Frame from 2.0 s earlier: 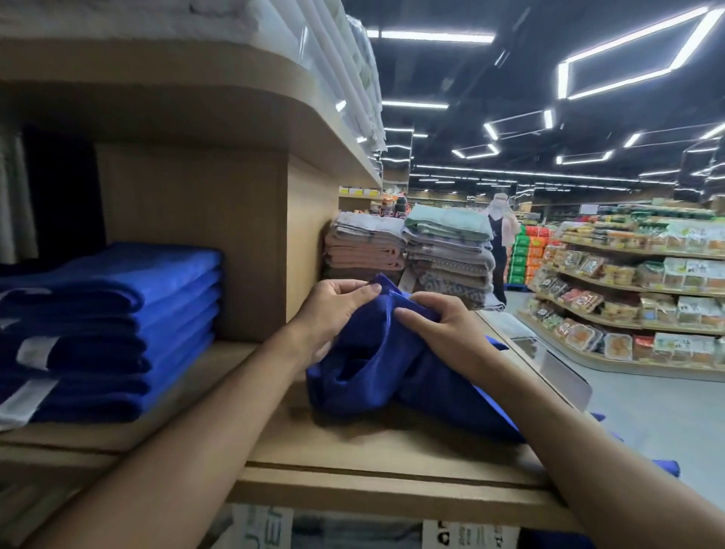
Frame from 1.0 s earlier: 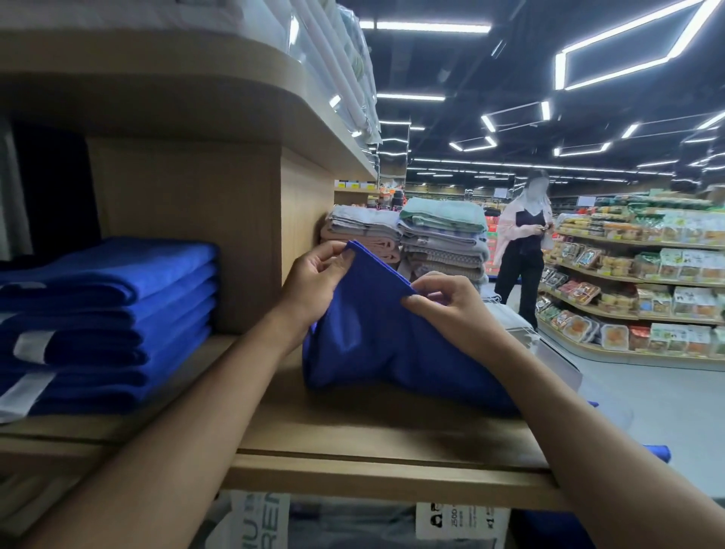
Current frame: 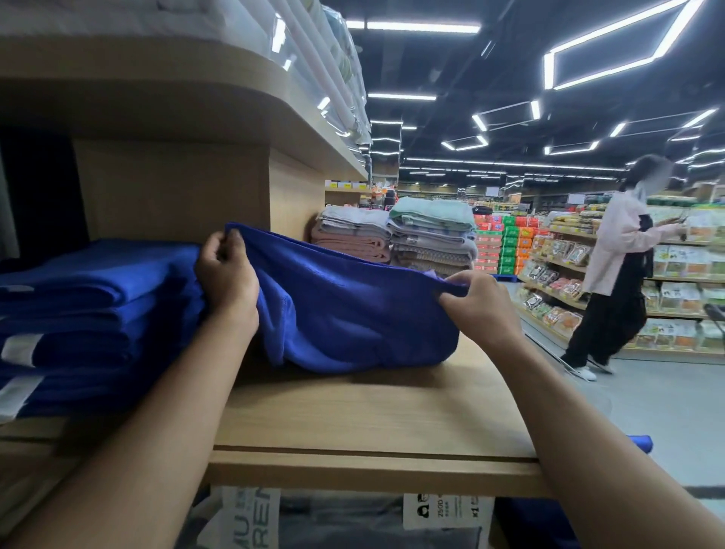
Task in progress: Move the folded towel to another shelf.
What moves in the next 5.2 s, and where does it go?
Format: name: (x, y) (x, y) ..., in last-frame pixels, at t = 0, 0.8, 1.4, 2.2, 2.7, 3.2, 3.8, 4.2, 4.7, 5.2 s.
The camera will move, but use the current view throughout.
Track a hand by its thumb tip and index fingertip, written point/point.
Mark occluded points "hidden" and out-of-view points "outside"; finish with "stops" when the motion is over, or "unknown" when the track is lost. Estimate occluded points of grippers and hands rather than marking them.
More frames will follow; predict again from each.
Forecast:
blue towel: (349, 311) (348, 317) (347, 321) (349, 288) (402, 308) (381, 473) (378, 433) (377, 404) (373, 418) (371, 431)
left hand: (229, 232)/(236, 236) (220, 234)/(229, 241) (225, 235)/(238, 248) (205, 194)/(214, 193) outside (255, 309)/(246, 320) (296, 314)/(302, 311) (304, 306)/(312, 306) (263, 393)/(262, 386) (185, 494)/(196, 472)
right hand: (441, 294)/(442, 291) (433, 270)/(427, 277) (417, 286)/(420, 264) (498, 255)/(492, 244) outside (516, 334)/(510, 331) (472, 324)/(458, 315) (465, 313)/(451, 308) (478, 378)/(482, 382) (572, 475)/(566, 459)

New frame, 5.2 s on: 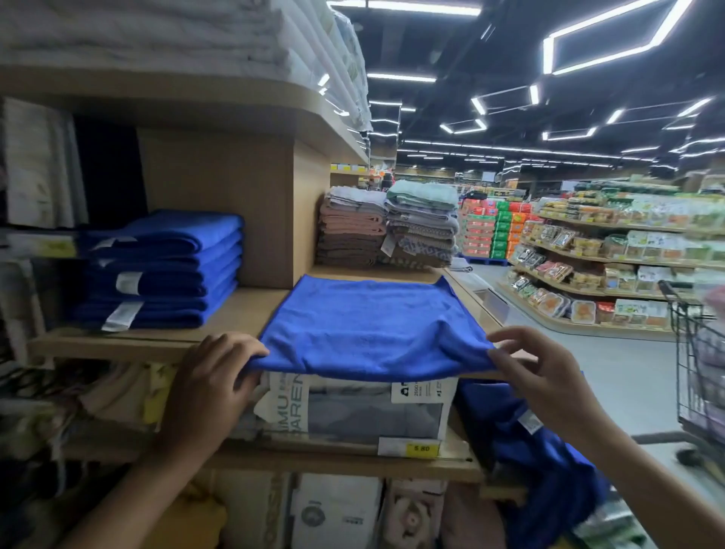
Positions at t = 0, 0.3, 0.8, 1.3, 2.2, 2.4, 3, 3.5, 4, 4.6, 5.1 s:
blue towel: (372, 331) (381, 337) (378, 339) (380, 344) (382, 330) (384, 310) (380, 311) (382, 346) (375, 321) (382, 318) (389, 318)
left hand: (255, 366)/(260, 356) (259, 382)/(258, 375) (298, 291)/(285, 297) (299, 286)/(297, 287) (310, 251)/(310, 253) (303, 222)/(303, 220) (267, 237)/(276, 233) (322, 315)/(332, 301) (335, 308)/(327, 293) (339, 308)/(338, 294) (380, 318)/(375, 301)
right hand: (493, 351)/(489, 342) (521, 393)/(525, 406) (456, 299)/(455, 302) (443, 289)/(450, 290) (446, 249)/(446, 262) (456, 222)/(456, 229) (507, 241)/(499, 246) (444, 332)/(436, 321) (407, 313)/(423, 298) (443, 313)/(461, 304) (453, 292)/(455, 306)

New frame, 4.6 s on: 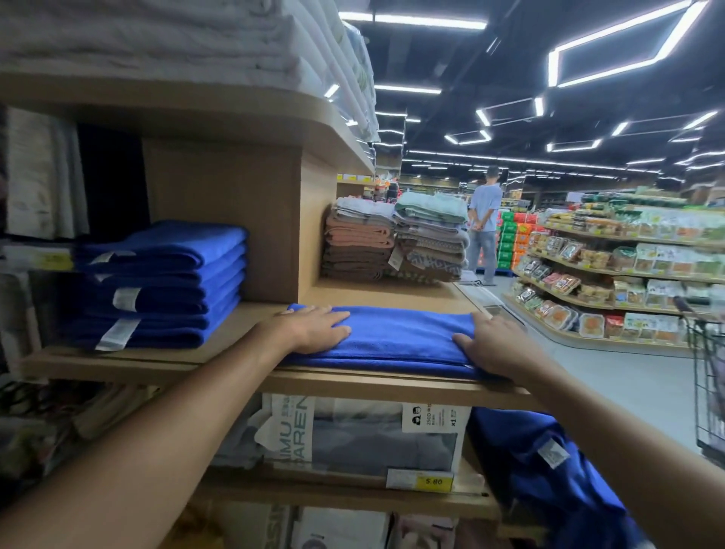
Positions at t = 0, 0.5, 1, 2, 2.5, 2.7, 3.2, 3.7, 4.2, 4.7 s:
blue towel: (391, 337) (399, 339) (362, 331) (328, 339) (347, 336) (344, 325) (350, 296) (345, 286) stops
left hand: (346, 326)/(344, 310) (389, 339)/(384, 320) (307, 276)/(319, 289) (292, 310)/(311, 298) (382, 314)/(369, 300) (390, 315)/(372, 299) (388, 292)/(372, 280) (385, 288)/(382, 288) (418, 355)/(411, 343) (425, 353)/(412, 335)
right hand: (456, 333)/(475, 323) (467, 312)/(469, 326) (359, 239)/(368, 238) (298, 319)/(307, 305) (399, 332)/(408, 316) (400, 333)/(408, 316) (399, 334)/(407, 317) (399, 330)/(408, 316) (485, 263)/(475, 279) (537, 400)/(559, 410)

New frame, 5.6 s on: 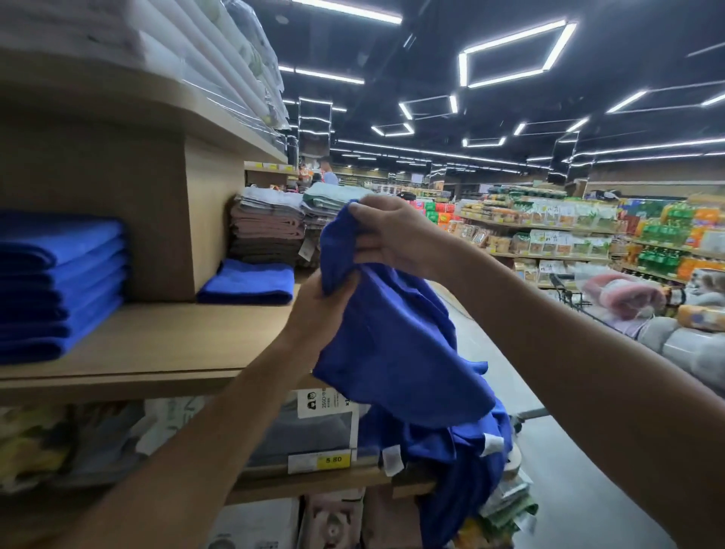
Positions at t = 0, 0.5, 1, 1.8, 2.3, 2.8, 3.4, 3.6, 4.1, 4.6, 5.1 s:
blue towel with white tag: (391, 340) (284, 380) (198, 413) (228, 357) (217, 324) (205, 301) (312, 304) (314, 307) (301, 282) (259, 329) (253, 327)
right hand: (348, 208)/(346, 219) (386, 346)/(387, 325) (257, 449)/(296, 467) (352, 290)/(343, 290) (269, 251)/(267, 250) (287, 319)/(286, 347) (301, 333)/(330, 357) (303, 330)/(334, 351) (333, 300)/(337, 332) (306, 342)/(327, 358) (307, 333)/(315, 349)

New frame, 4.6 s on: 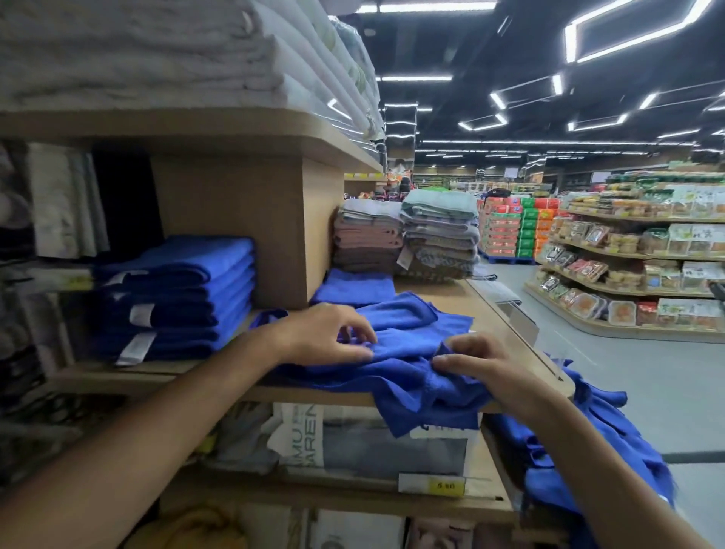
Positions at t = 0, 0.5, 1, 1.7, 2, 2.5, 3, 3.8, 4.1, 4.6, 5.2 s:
blue towel with white tag: (391, 353) (378, 348) (383, 351) (385, 303) (385, 276) (377, 286) (344, 273) (374, 300) (408, 384) (391, 344) (395, 329)
left hand: (370, 352)/(375, 343) (319, 298)/(332, 282) (353, 310)/(353, 315) (390, 185)/(402, 198) (397, 127)/(413, 136) outside/(379, 34) outside/(290, 4) (202, 79)/(231, 96) (258, 188)/(272, 203) (298, 216)/(298, 221) (304, 230)/(304, 234)
right hand: (427, 364)/(447, 381) (429, 355)/(437, 372) (431, 347)/(428, 355) (386, 188)/(398, 191) (404, 133)/(415, 151) (416, 209)/(409, 218) (504, 264)/(501, 289) (613, 136)/(563, 142) (547, 198)/(530, 206) (488, 233)/(484, 236) (486, 244)/(485, 248)

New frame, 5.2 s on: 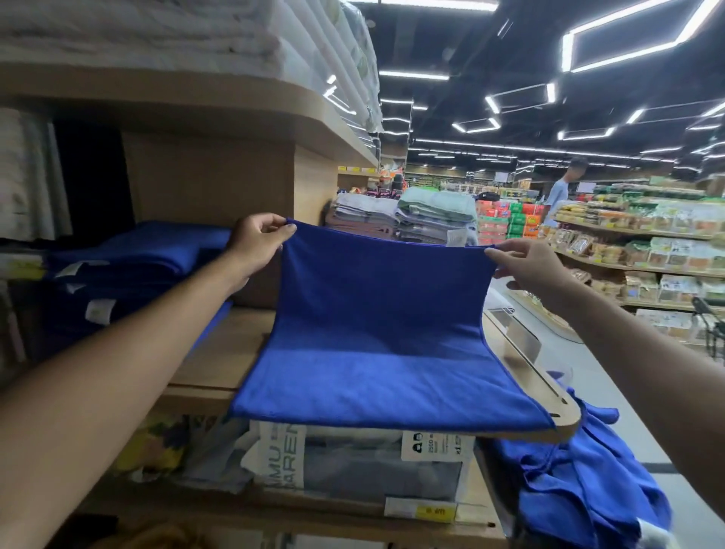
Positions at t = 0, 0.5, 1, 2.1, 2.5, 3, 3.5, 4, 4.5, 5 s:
blue towel with white tag: (387, 337) (389, 377) (400, 373) (401, 378) (398, 376) (336, 371) (321, 373) (325, 387) (330, 366) (372, 262)
left hand: (293, 224)/(293, 228) (251, 382)/(256, 375) (335, 347)/(335, 328) (395, 370)/(393, 342) (394, 374)/(389, 343) (277, 307)/(297, 307) (264, 317)/(273, 301) (298, 340)/(304, 319) (300, 344)/(287, 297) (334, 288)/(331, 280)
right hand: (489, 251)/(488, 255) (548, 413)/(539, 402) (359, 356)/(366, 359) (446, 372)/(483, 319) (490, 330)/(483, 342) (329, 250)/(334, 245) (275, 312)/(277, 317) (297, 355)/(311, 328) (346, 334)/(360, 319) (399, 234)/(408, 225)

